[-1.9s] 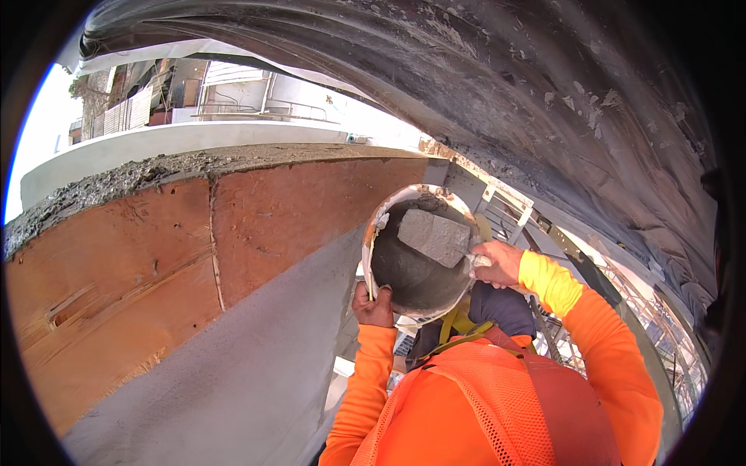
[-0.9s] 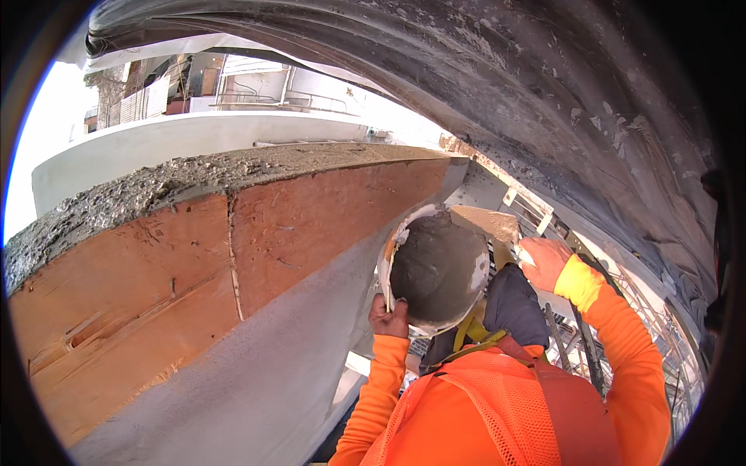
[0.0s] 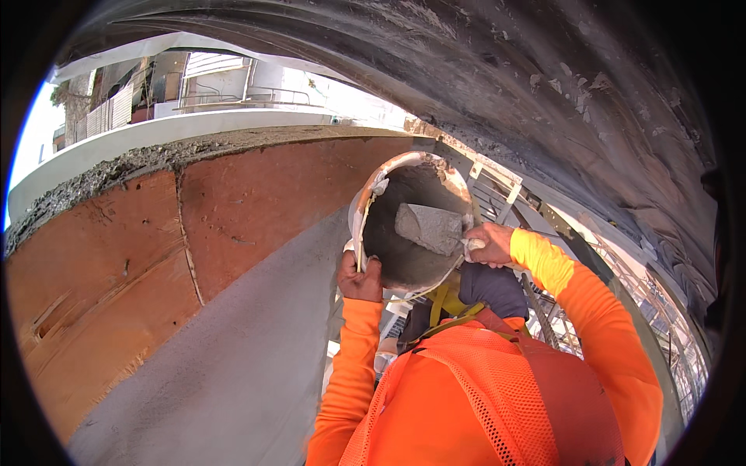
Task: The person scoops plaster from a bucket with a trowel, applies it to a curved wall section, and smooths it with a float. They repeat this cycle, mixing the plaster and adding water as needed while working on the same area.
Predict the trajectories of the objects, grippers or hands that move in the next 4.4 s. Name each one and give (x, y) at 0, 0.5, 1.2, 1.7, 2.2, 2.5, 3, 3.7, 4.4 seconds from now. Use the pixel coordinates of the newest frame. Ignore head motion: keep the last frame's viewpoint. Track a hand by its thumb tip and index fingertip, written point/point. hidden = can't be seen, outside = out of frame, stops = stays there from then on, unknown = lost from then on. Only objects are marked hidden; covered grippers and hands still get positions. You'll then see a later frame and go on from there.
white and orange plaster bucket: (413, 224) (395, 252) (408, 228) (415, 223) (396, 251) (398, 249) (412, 223) (409, 233) (406, 241)
metal trowel with wooden handle: (439, 233) outside (461, 199) (436, 224) (399, 11) (475, 142) (442, 209) (429, 173) (474, 147)
left hand: (376, 261)/(371, 265) (364, 284)/(362, 283) (380, 264)/(374, 272) (377, 260)/(370, 267) (367, 282)/(364, 283) (366, 284)/(362, 284) (389, 258)/(381, 264) (378, 262)/(372, 265) (375, 272)/(371, 274)
right hand: (470, 258)/(466, 247) (341, 77)/(341, 49) (476, 232)/(478, 219) (460, 248)/(455, 231) (385, 104)/(387, 78) (505, 181)/(499, 166) (452, 233)/(455, 220) (465, 215)/(466, 208) (504, 185)/(500, 171)

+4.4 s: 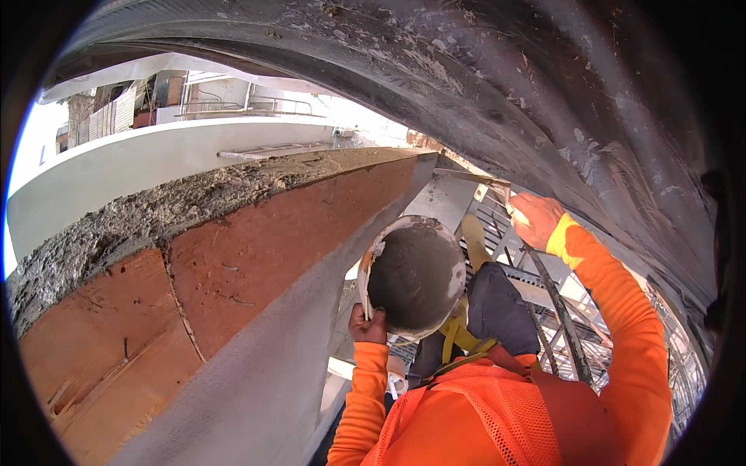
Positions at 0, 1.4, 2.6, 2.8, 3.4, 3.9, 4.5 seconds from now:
white and orange plaster bucket: (413, 276) (441, 268) (415, 272) (421, 267) (418, 256) (400, 291) (420, 264)
metal trowel with wooden handle: (487, 182) (438, 255) (461, 211) (462, 239) (439, 265) (412, 110) (455, 240)
left hand: (381, 308)/(376, 310) (402, 302)/(395, 307) (381, 309)/(376, 313) (393, 298)/(385, 305) (379, 293)/(372, 299) (371, 319)/(367, 322) (387, 297)/(381, 301)
right hand: (517, 224)/(513, 208) (454, 283)/(455, 272) (493, 253)/(489, 235) (489, 268)/(485, 257) (464, 289)/(462, 274) (414, 162)/(421, 150) (486, 262)/(479, 248)

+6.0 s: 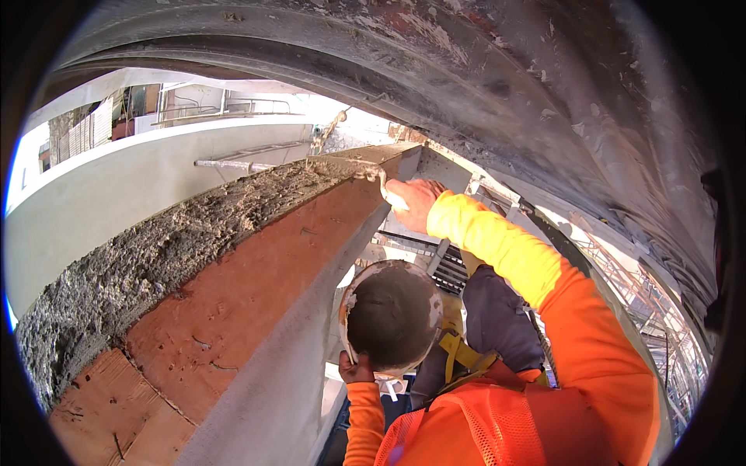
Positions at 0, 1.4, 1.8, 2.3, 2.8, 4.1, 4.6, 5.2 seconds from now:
white and orange plaster bucket: (390, 316) (407, 319) (399, 317) (410, 302) (435, 315) (401, 332) (420, 356) (418, 353)
metal trowel with wooden handle: (361, 171) (424, 248) (363, 125) (450, 237) (426, 265) (414, 151) (430, 239) (420, 285)
left hand: (365, 351)/(360, 356) (370, 325)/(366, 329) (369, 352)/(365, 356) (378, 329)/(375, 334) (395, 316)/(391, 320) (365, 343)/(360, 344) (380, 334)/(375, 338) (369, 329)/(364, 335)
right hand: (399, 200)/(396, 183) (468, 292)/(462, 285) (376, 171)/(381, 157) (485, 273)/(481, 256) (446, 295)/(446, 279) (462, 253)/(464, 225) (455, 283)/(451, 269) (459, 329)/(453, 309)

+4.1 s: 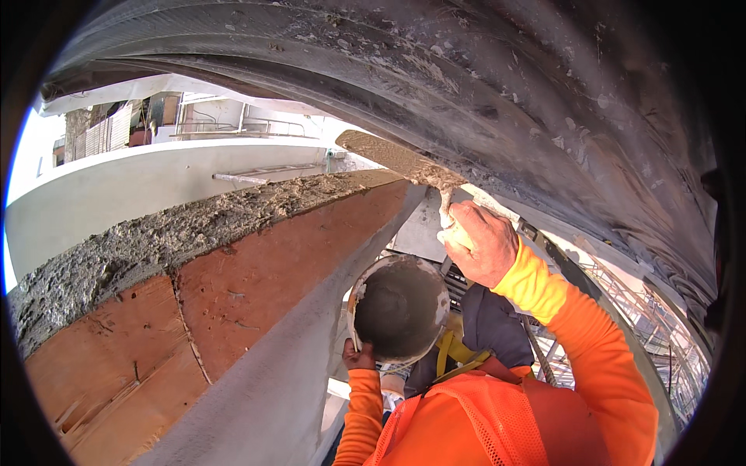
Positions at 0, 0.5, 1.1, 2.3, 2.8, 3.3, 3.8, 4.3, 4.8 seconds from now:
white and orange plaster bucket: (399, 309) (408, 303) (410, 296) (410, 310) (402, 320) (397, 296) stops
metal trowel with wooden handle: (417, 170) (433, 253) (422, 294) (439, 302) (408, 285) stops
left hand: (368, 342)/(364, 343) (383, 328)/(378, 331) (373, 325)/(367, 330) (397, 341)/(393, 339) (407, 339)/(402, 333) (401, 315)/(395, 304) (393, 312)/(388, 307) (396, 347)/(388, 351) (404, 346)/(395, 350)
right hand: (449, 242)/(449, 219) (452, 286)/(449, 274) (454, 324)/(449, 307) (457, 333)/(452, 319) (440, 347)/(435, 333) (425, 316)/(422, 310) (419, 323)/(417, 320) (401, 286)/(394, 279) (409, 260)/(406, 248)

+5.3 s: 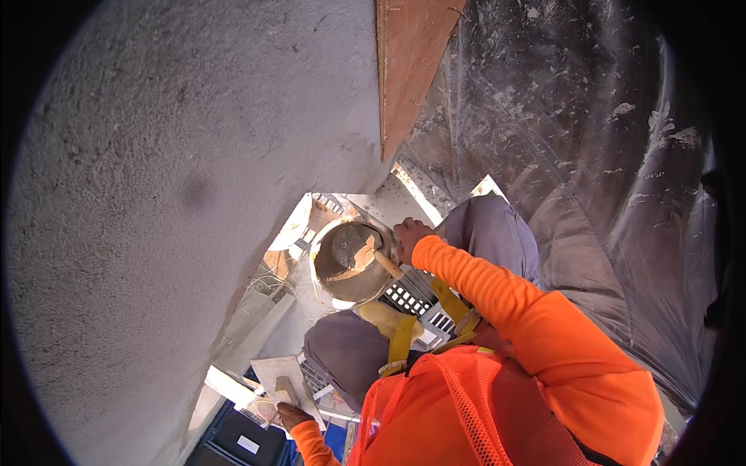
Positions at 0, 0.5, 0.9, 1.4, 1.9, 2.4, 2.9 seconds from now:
white rectangular plastering float: (286, 390) (337, 283) (618, 21) (616, 124) (538, 31) (455, 65) (426, 92)
left hand: (296, 406)/(283, 403) (348, 402)/(295, 380) (668, 168)/(628, 91) unknown
right hand: (401, 249)/(399, 230) (458, 399)/(457, 355) (575, 261)/(610, 179) (614, 158)/(586, 138) (533, 34)/(519, 44) (454, 64)/(462, 62) (432, 93)/(443, 93)

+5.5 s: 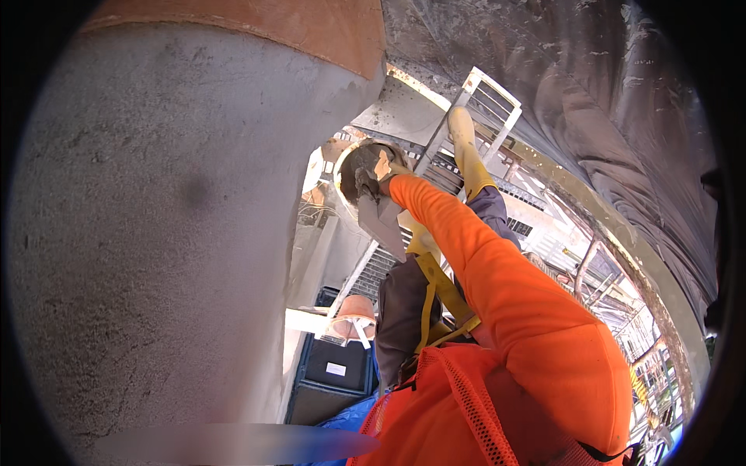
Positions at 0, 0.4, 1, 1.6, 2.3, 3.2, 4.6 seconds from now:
white rectangular plastering float: (379, 217) (397, 230) (474, 46) outside outside hidden hidden
right hand: (379, 202)/(389, 192) (392, 211)/(404, 202) (496, 46)/(492, 30) outside unknown

